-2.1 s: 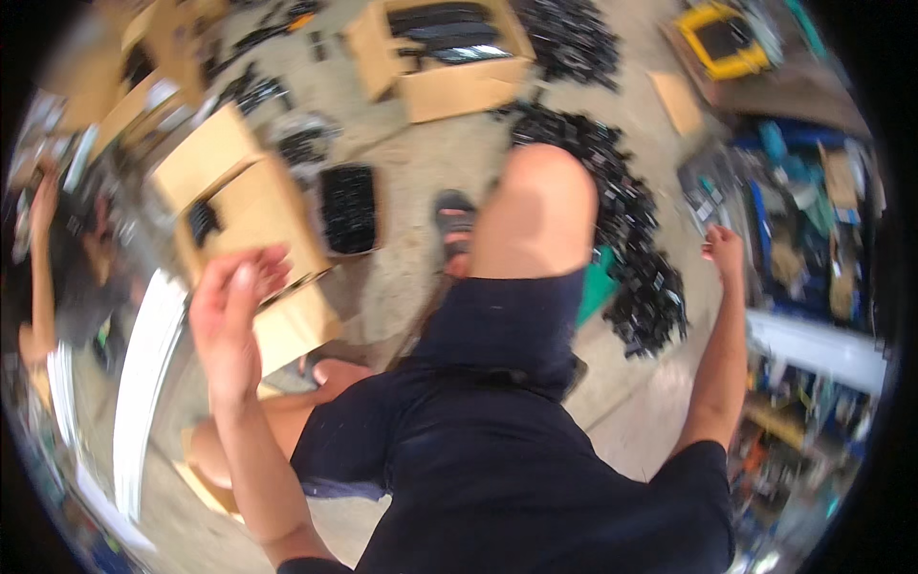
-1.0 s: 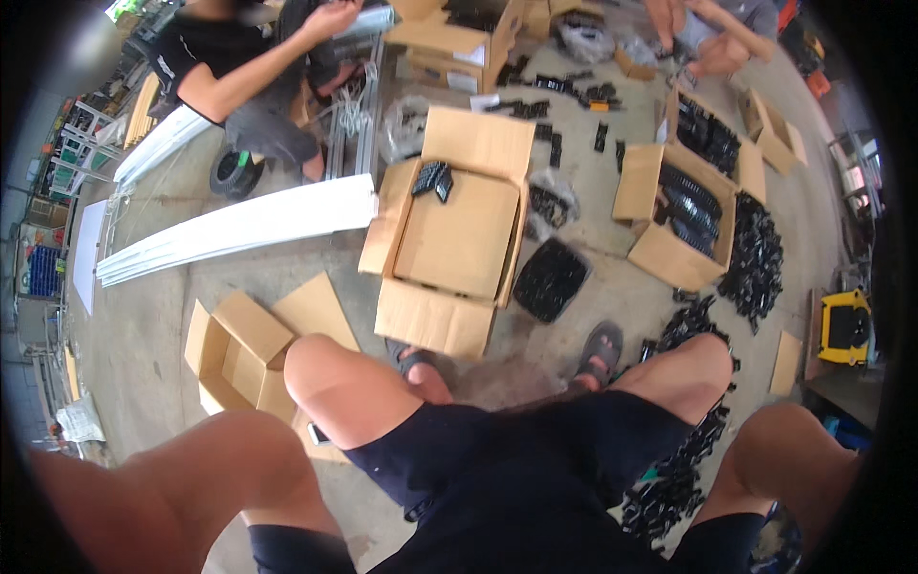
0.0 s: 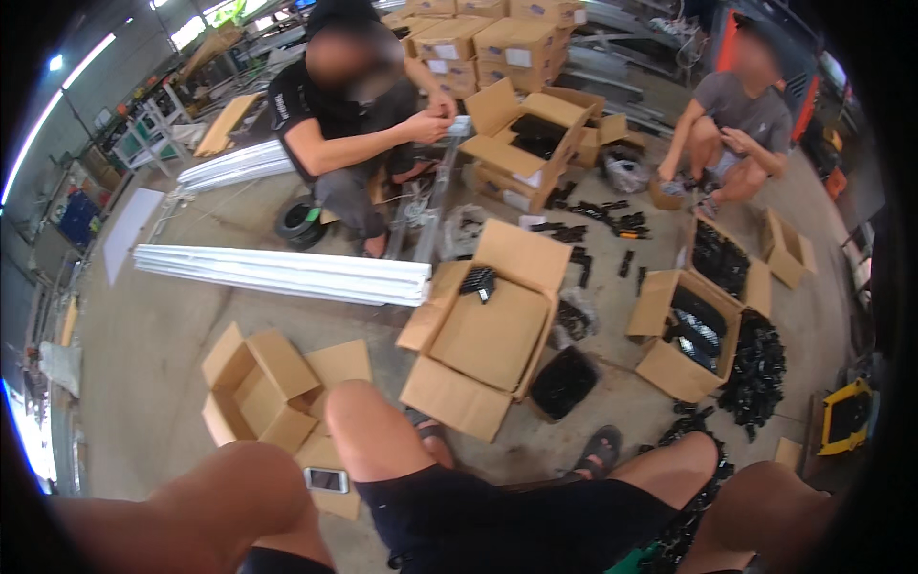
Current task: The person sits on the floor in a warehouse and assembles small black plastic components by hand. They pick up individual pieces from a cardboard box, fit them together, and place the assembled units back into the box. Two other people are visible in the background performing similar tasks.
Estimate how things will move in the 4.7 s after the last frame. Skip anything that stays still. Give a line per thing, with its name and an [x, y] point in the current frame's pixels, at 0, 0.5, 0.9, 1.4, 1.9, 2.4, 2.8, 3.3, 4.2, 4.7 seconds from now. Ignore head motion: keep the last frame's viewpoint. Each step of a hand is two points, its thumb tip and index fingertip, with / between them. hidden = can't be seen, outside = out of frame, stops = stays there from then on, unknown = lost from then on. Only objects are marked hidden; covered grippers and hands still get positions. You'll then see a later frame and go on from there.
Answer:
right hand: [771, 512]/[806, 462] [777, 362]/[769, 301] [598, 303]/[603, 299] [552, 344]/[557, 329] [561, 332]/[564, 332] [570, 342]/[574, 344] [568, 341]/[572, 341] [574, 328]/[577, 327] [480, 302]/[488, 307] [491, 300]/[498, 307]

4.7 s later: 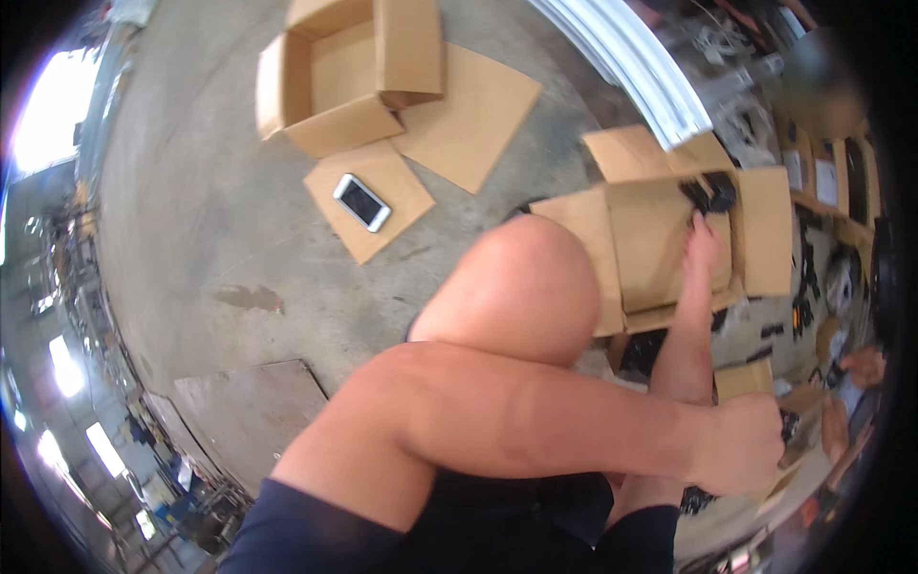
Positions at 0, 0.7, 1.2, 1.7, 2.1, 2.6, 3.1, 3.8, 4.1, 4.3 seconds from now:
black plastic hinge assembly: hidden [726, 395] [730, 406] [735, 410] [736, 412] [749, 400] [743, 431] [753, 425] [752, 430] [748, 436]
left hand: [723, 471]/[726, 467] [701, 400]/[712, 374] [700, 452]/[716, 408] [749, 394]/[741, 407] [747, 410]/[747, 413] [747, 419]/[758, 402] [743, 443]/[747, 434] [741, 431]/[744, 425] [731, 445]/[729, 431] [717, 454]/[748, 424]
right hand: [698, 214]/[693, 225] [735, 419]/[729, 403] [720, 418]/[710, 414] [742, 439]/[736, 434] [725, 425]/[734, 419] [707, 421]/[714, 402] [714, 428]/[724, 411] [731, 462]/[752, 442] [727, 465]/[748, 451] [719, 473]/[742, 455]

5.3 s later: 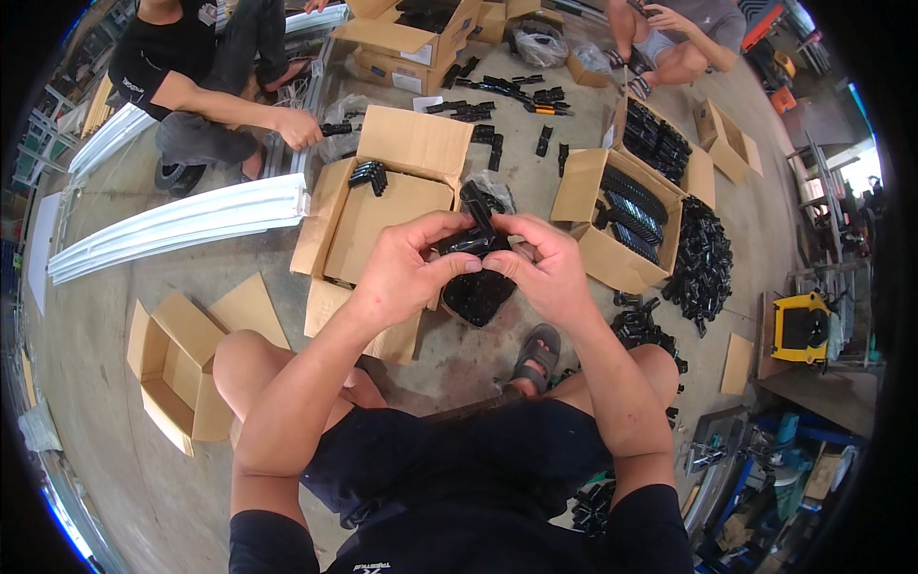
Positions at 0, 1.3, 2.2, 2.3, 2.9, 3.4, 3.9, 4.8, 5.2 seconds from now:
black plastic hinge assembly: [475, 234] [359, 145] [418, 199] [439, 202] [450, 227] [448, 217] [464, 214] [445, 212] [398, 173]
small black pin: hidden hidden [504, 165] [530, 180] [469, 221] [468, 238] hidden hidden hidden
left hand: [474, 263]/[473, 228] [371, 168]/[329, 135] [422, 223]/[385, 154] [434, 232]/[399, 156] [457, 246]/[418, 161] [450, 236]/[409, 166] [451, 243]/[425, 175] [450, 232]/[421, 176] [386, 188]/[378, 170]
right hand: [489, 261]/[492, 225] [480, 271]/[488, 263] [514, 170]/[510, 161] [538, 181]/[531, 166] [481, 231]/[478, 212] [477, 250]/[478, 234] [475, 245]/[474, 230] [493, 221]/[489, 212] [468, 252]/[466, 257]

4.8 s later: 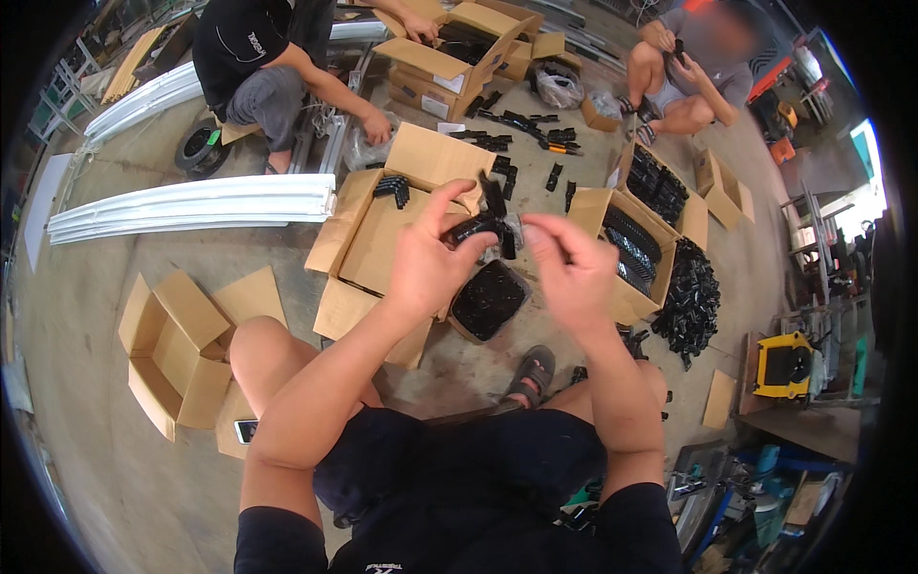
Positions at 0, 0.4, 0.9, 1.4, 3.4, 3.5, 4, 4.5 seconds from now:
black plastic hinge assembly: [486, 220] [451, 180] [497, 230] [499, 228] [505, 228] [507, 224] [492, 230] [510, 227]
left hand: [489, 237]/[470, 186] [440, 191]/[431, 175] [493, 248]/[500, 181] [492, 252]/[500, 179] [485, 253]/[494, 189] [488, 251]/[500, 185] [477, 253]/[479, 179] [486, 248]/[504, 189]
right hand: [532, 229]/[528, 222] [498, 259]/[495, 263] [514, 245]/[509, 219] [515, 240]/[513, 228] [513, 252]/[510, 230] [512, 251]/[510, 229] [525, 237]/[531, 225] [524, 266]/[521, 239]

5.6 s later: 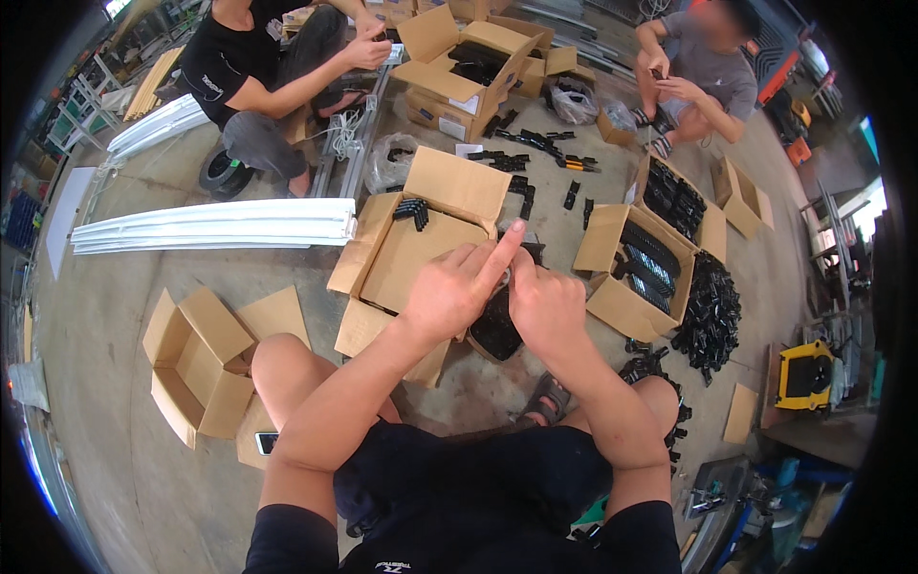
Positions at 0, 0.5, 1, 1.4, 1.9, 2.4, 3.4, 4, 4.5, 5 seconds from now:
black plastic hinge assembly: [525, 255] [525, 255] [526, 251] [529, 252] [504, 254] [447, 204] [483, 249] [484, 251] [469, 283] [481, 296]
left hand: [490, 275]/[518, 223] [492, 275]/[515, 219] [500, 276]/[515, 217] [499, 276]/[519, 222] [498, 274]/[501, 215] [431, 211]/[432, 205] [461, 258]/[469, 252] [469, 258]/[471, 256] [455, 295]/[457, 289] [468, 310]/[463, 300]
right hand: [521, 280]/[520, 256] [520, 270]/[520, 256] [519, 270]/[520, 256] [521, 272]/[524, 259] [520, 272]/[524, 256] [470, 360]/[463, 361] [525, 269]/[525, 257] [509, 271]/[505, 263] [487, 298]/[484, 288] [495, 308]/[490, 297]

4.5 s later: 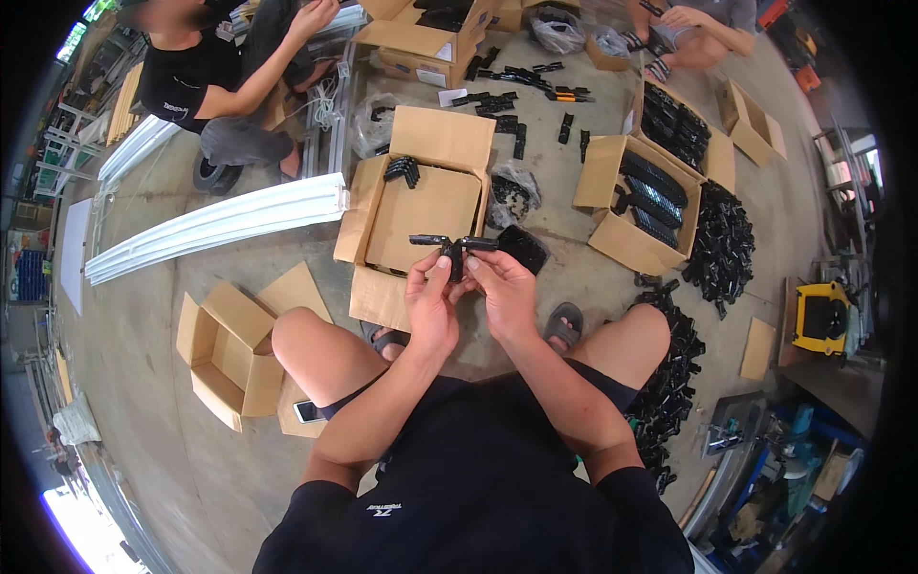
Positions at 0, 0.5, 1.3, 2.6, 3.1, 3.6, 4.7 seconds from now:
black plastic hinge assembly: [455, 248] [466, 261] [469, 263] [507, 211] [473, 196] [479, 204] [477, 206]
left hand: [442, 261]/[445, 254] [454, 277]/[450, 266] [462, 284]/[457, 274] [485, 220]/[482, 209] [465, 216]/[462, 209] [469, 224]/[464, 214] [468, 223]/[465, 215]
right hand: [473, 261]/[470, 250] [481, 270]/[476, 260] [486, 274]/[484, 272] [512, 214]/[507, 214] [490, 208]/[489, 208] [491, 219]/[490, 212] [492, 217]/[488, 218]

